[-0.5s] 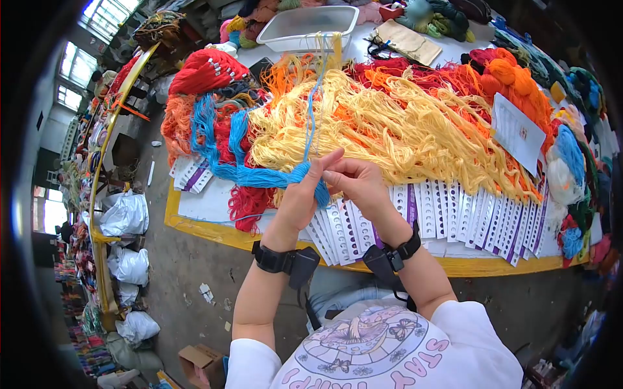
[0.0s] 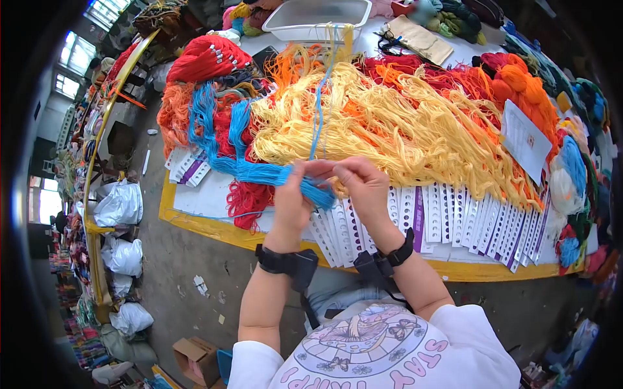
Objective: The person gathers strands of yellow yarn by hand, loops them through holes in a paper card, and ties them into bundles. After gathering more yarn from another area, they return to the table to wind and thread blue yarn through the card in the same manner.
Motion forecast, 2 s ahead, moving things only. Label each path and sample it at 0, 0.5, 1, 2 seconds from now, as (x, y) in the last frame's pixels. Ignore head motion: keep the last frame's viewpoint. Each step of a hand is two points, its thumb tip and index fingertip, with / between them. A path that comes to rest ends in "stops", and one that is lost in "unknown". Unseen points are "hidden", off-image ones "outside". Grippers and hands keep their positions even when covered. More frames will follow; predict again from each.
blue yarn bundle: (239, 169) (250, 172) stops
single blue yarn strand: hidden hidden (413, 115) (430, 137)
left hand: (294, 159)/(315, 158) (331, 199)/(336, 201) (339, 199)/(335, 203) (351, 205)/(347, 207)
right hand: (343, 168)/(341, 165) (393, 181)/(386, 173) (354, 196)/(354, 183) (359, 188)/(360, 182)

